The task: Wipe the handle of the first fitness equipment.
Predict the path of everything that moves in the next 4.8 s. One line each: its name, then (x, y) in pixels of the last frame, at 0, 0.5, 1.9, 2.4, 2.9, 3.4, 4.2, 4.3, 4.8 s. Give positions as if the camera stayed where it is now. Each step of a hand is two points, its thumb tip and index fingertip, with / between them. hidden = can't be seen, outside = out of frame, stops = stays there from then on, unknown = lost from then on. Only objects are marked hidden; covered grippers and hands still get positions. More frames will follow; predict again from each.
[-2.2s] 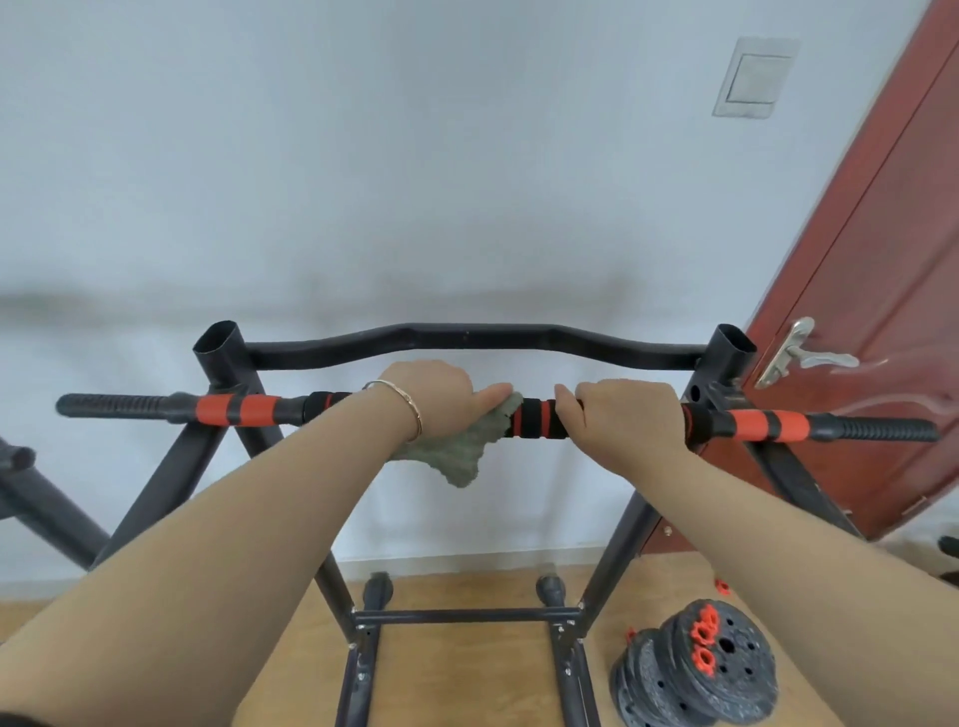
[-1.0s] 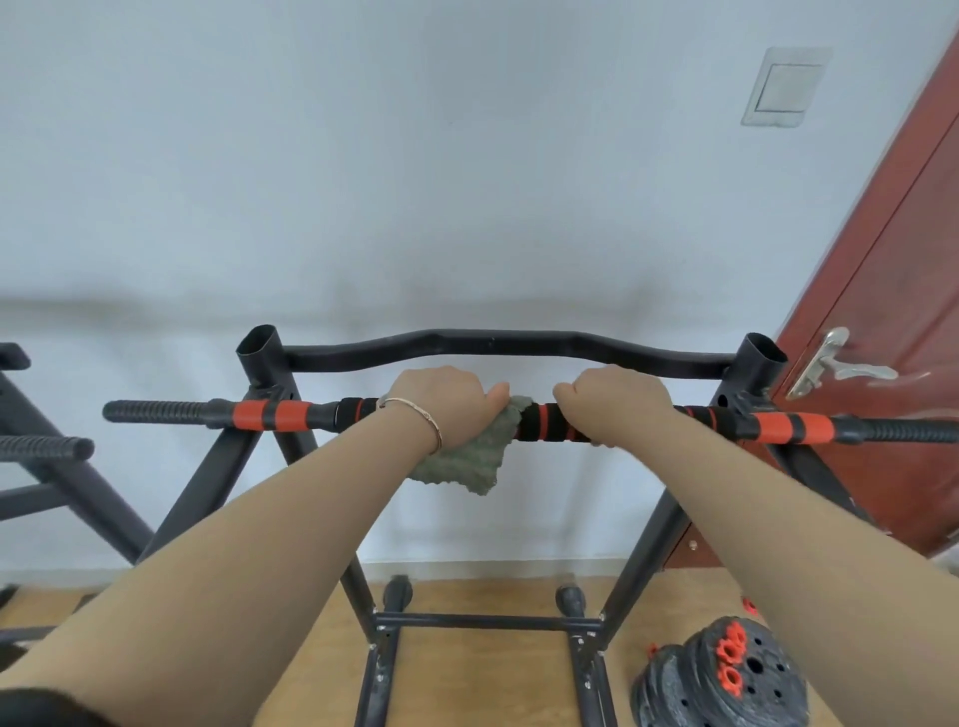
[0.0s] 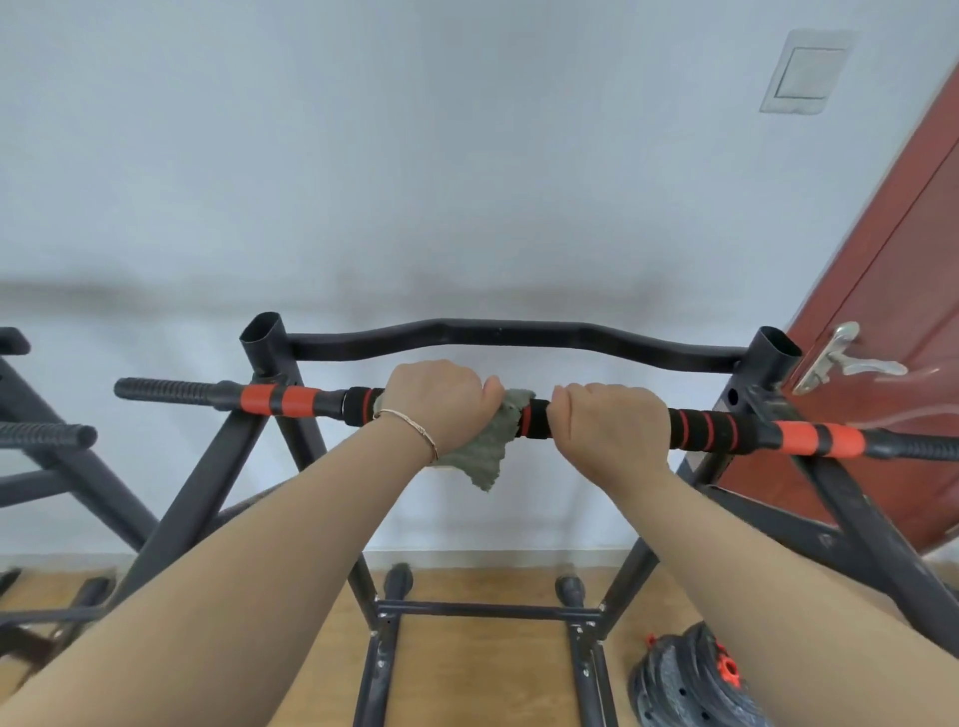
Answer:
green cleaning cloth: (489, 444) (462, 440) (453, 418) (426, 398) (444, 444) (472, 442) (462, 446) stops
left hand: (479, 386)/(463, 397) (485, 380)/(449, 413) (427, 381)/(380, 390) (375, 345)/(352, 318) (474, 399)/(466, 390) (508, 406)/(457, 419) (494, 388)/(438, 429) (486, 384)/(438, 425) (472, 381)/(431, 421)
right hand: (579, 419)/(589, 431) (564, 415)/(581, 431) (492, 330)/(482, 345) (491, 318)/(481, 324) (501, 378)/(541, 421) (553, 388)/(570, 403) (544, 392)/(570, 420) (568, 413)/(577, 428) (562, 412)/(581, 440)

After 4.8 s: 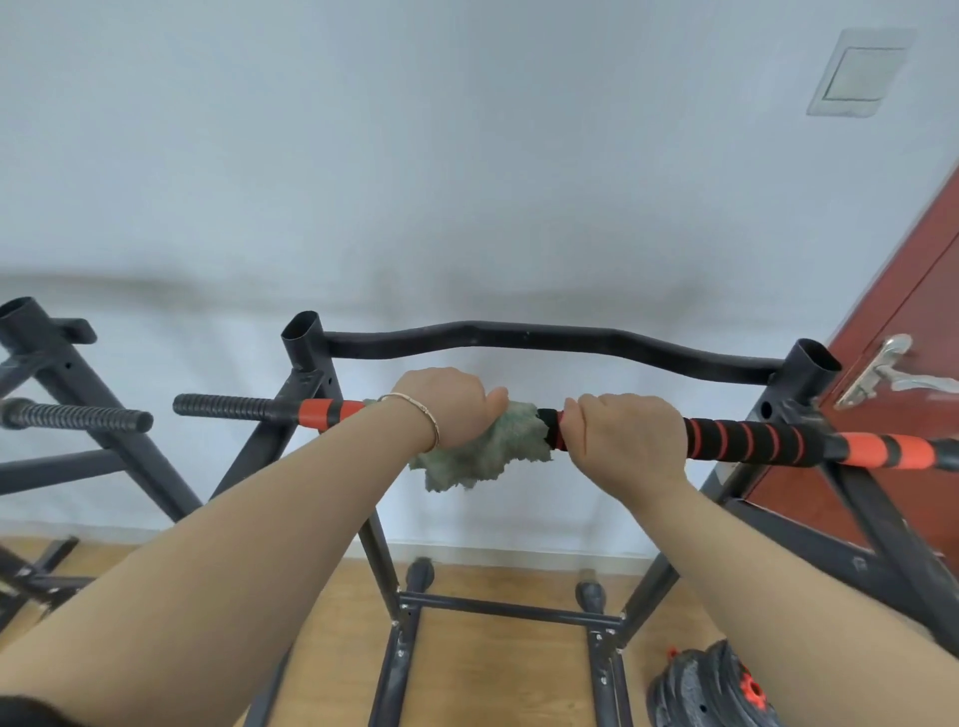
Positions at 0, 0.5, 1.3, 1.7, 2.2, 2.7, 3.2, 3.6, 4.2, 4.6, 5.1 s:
green cleaning cloth: (489, 448) (500, 455) (481, 451) (461, 452) (464, 456) (459, 452) (435, 452) (377, 457) (375, 457) (359, 464) (340, 469)
black and red padded barbell bar: (577, 430) (594, 436) (581, 429) (579, 430) (584, 431) (589, 433) (621, 439) (615, 433) (606, 436) (610, 444) (609, 450)
left hand: (497, 384)/(456, 421) (497, 391)/(457, 428) (475, 387)/(439, 427) (466, 390)/(435, 427) (454, 391)/(424, 426) (452, 393)/(416, 428) (430, 400)/(390, 434) (358, 405)/(348, 413) (359, 404)/(346, 428) (355, 408)/(344, 430) (356, 430)/(317, 440)
right hand: (585, 418)/(604, 447) (593, 424)/(597, 425) (561, 397)/(573, 429) (562, 415)/(577, 449) (557, 416)/(569, 429) (525, 411)/(535, 420) (495, 401)/(511, 449) (483, 412)/(514, 426) (438, 393)/(464, 425) (413, 426)/(465, 435) (453, 452)/(469, 448)

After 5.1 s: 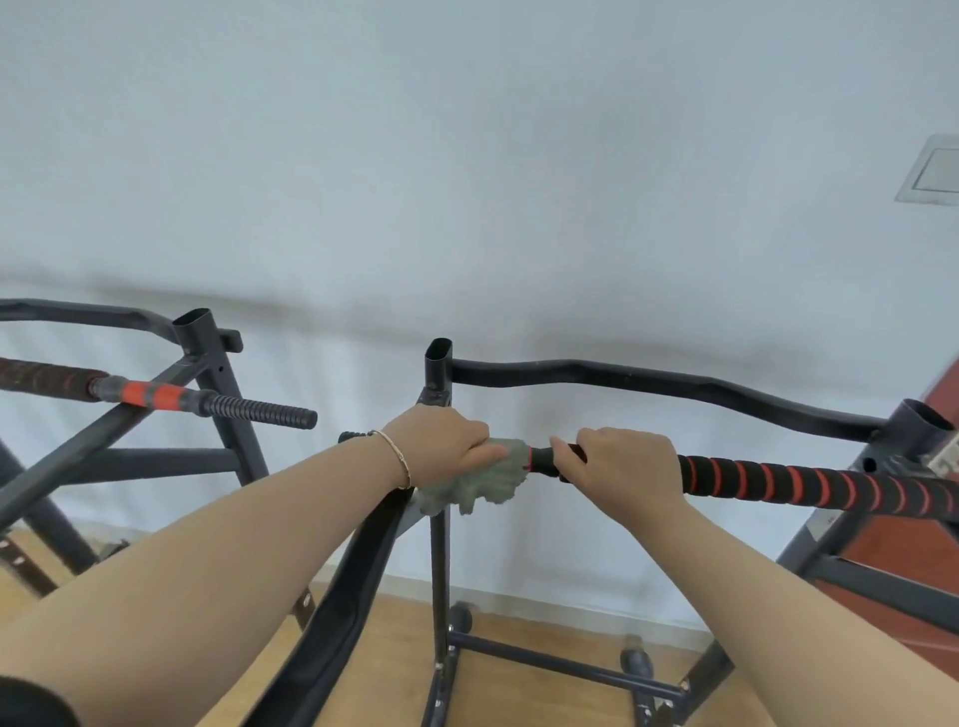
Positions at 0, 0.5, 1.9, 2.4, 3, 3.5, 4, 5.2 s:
green cleaning cloth: (482, 478) (462, 469) (394, 418) (422, 399) (529, 419) (567, 439) (528, 441) (560, 433)
black and red padded barbell bar: (746, 480) (746, 462) (687, 452) (697, 455) (725, 457) (725, 457) (720, 449) (716, 451)
left hand: (501, 443)/(461, 450) (481, 432)/(442, 436) (339, 435)/(353, 391) (408, 335)/(426, 371) (461, 395)/(473, 392) (509, 405)/(504, 393) (494, 416)/(474, 424) (498, 423)/(500, 425)
right hand: (575, 475)/(596, 471) (549, 424)/(554, 431) (460, 429)/(501, 424) (436, 404)/(447, 429) (572, 391)/(565, 342) (629, 410)/(627, 418) (543, 453)/(552, 433) (579, 431)/(588, 438)

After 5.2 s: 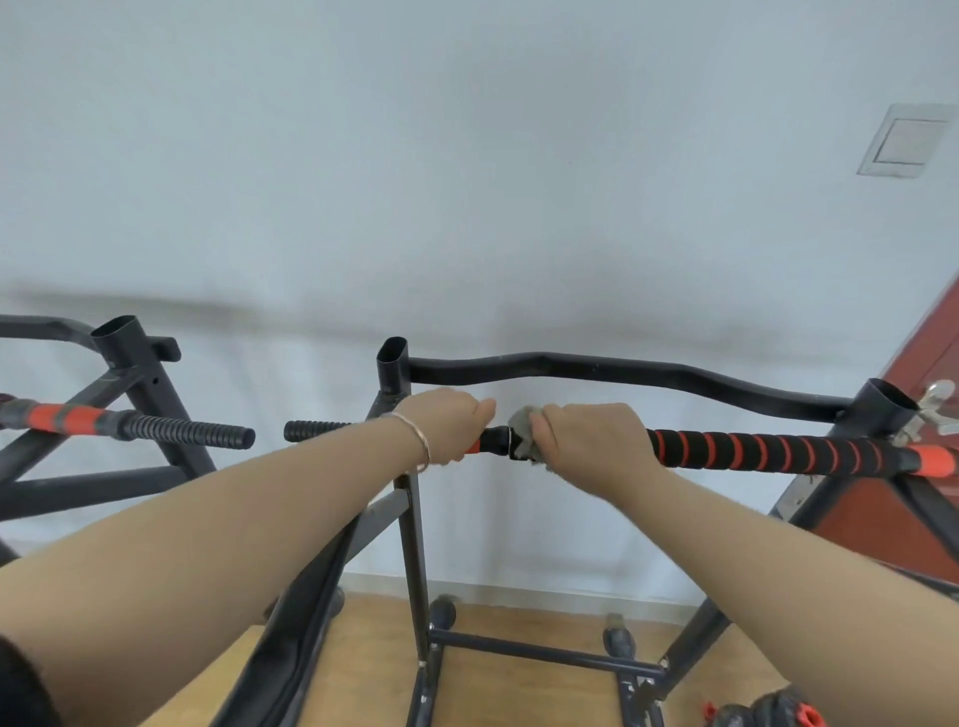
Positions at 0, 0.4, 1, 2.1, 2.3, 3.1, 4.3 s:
green cleaning cloth: (523, 433) (549, 460) (559, 462) (574, 425) (566, 431) (588, 454) (636, 458)
left hand: (459, 425)/(460, 428) (454, 430)/(466, 418) (456, 428)/(465, 426) (510, 421)/(513, 426) (504, 425)/(519, 416) (505, 438)/(515, 436) (525, 431)/(542, 422)
right hand: (543, 430)/(553, 436) (529, 420)/(555, 432) (544, 414)/(560, 434) (583, 426)/(603, 435) (589, 427)/(604, 436) (590, 421)/(604, 439) (603, 404)/(620, 432)

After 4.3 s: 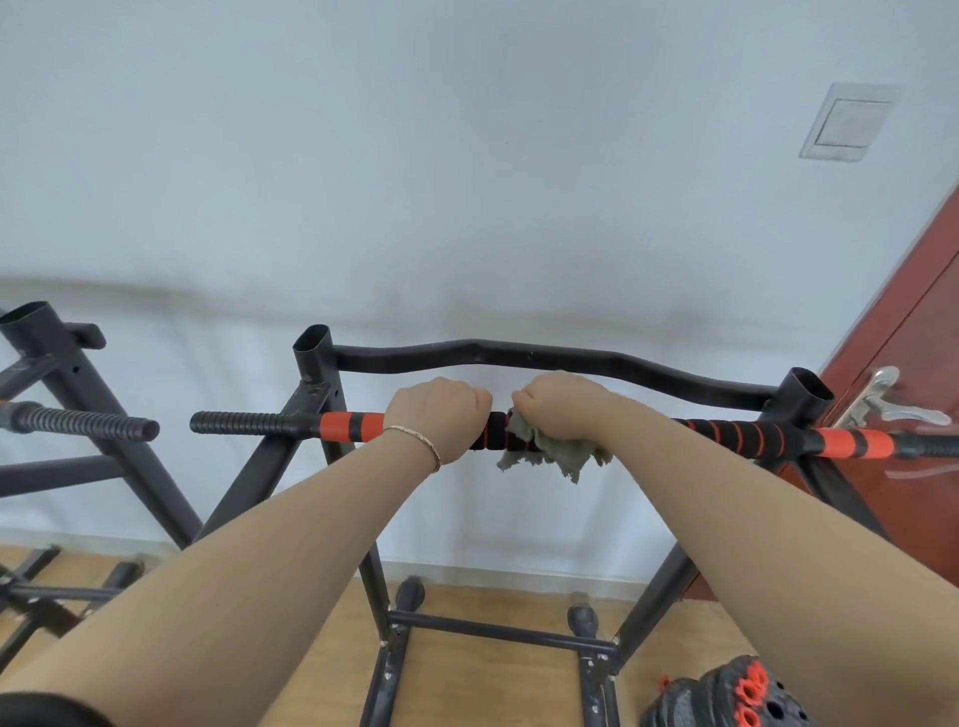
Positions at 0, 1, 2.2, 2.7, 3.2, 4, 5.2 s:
green cleaning cloth: (556, 448) (524, 435) (610, 447) (602, 425) (628, 447) (543, 451) (640, 437)
black and red padded barbell bar: (581, 433) (577, 422) (599, 438) (599, 442) (599, 440) (594, 433) (602, 434)
left hand: (445, 421)/(460, 413) (485, 388)/(479, 422) (482, 432)/(488, 430) (510, 405)/(507, 429) (493, 422)/(507, 416) (463, 412)/(471, 409) (510, 428)/(521, 423)
right hand: (526, 393)/(541, 422) (551, 425)/(552, 422) (577, 412)/(598, 425) (621, 432)/(611, 418) (593, 390)/(594, 423) (528, 424)/(549, 423) (612, 391)/(620, 424)

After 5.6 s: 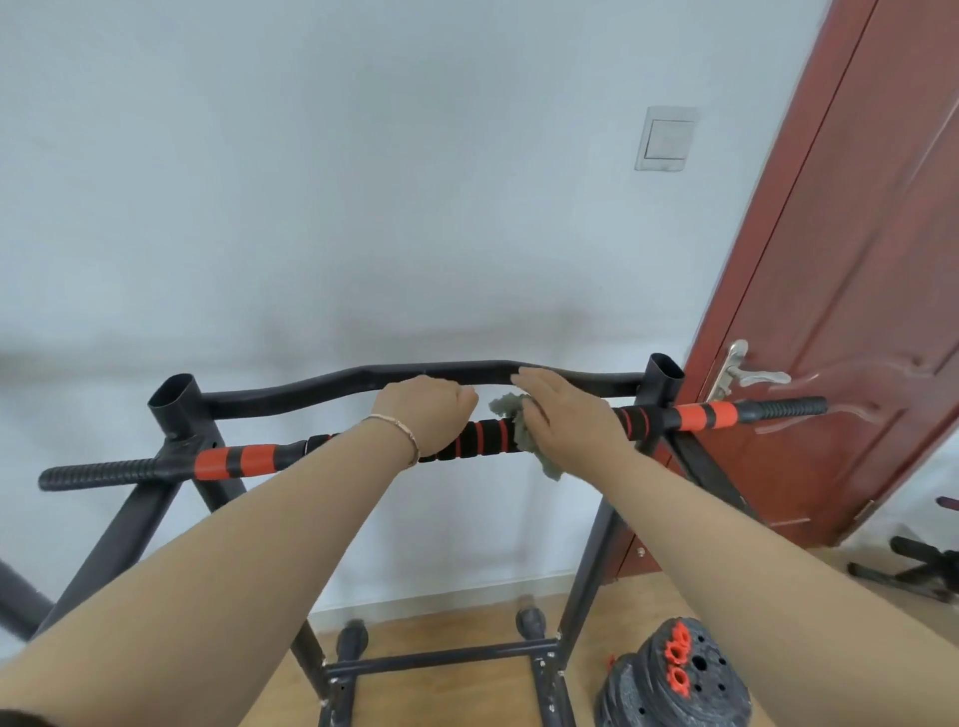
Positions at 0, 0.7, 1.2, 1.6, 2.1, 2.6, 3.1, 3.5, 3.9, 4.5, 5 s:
green cleaning cloth: (526, 430) (559, 440) (541, 427) (528, 462) (545, 481) (554, 480) (551, 443) (556, 472) (571, 415) (554, 459) (606, 407)
left hand: (439, 413)/(441, 412) (441, 447)/(441, 444) (452, 419)/(442, 457) (433, 443)/(440, 435) (435, 438)/(444, 427) (439, 454)/(442, 452) (485, 412)/(471, 440) (462, 436)/(471, 433) (461, 447)/(477, 433) (479, 446)/(488, 432) (470, 447)/(488, 434)
right hand: (529, 400)/(516, 386) (522, 403)/(535, 435) (550, 392)/(533, 402) (517, 419)/(528, 428) (509, 424)/(536, 440) (518, 403)/(537, 427) (565, 413)/(557, 423) (547, 424)/(563, 429) (554, 369)/(563, 395) (557, 425)/(573, 435) (611, 364)/(614, 381)

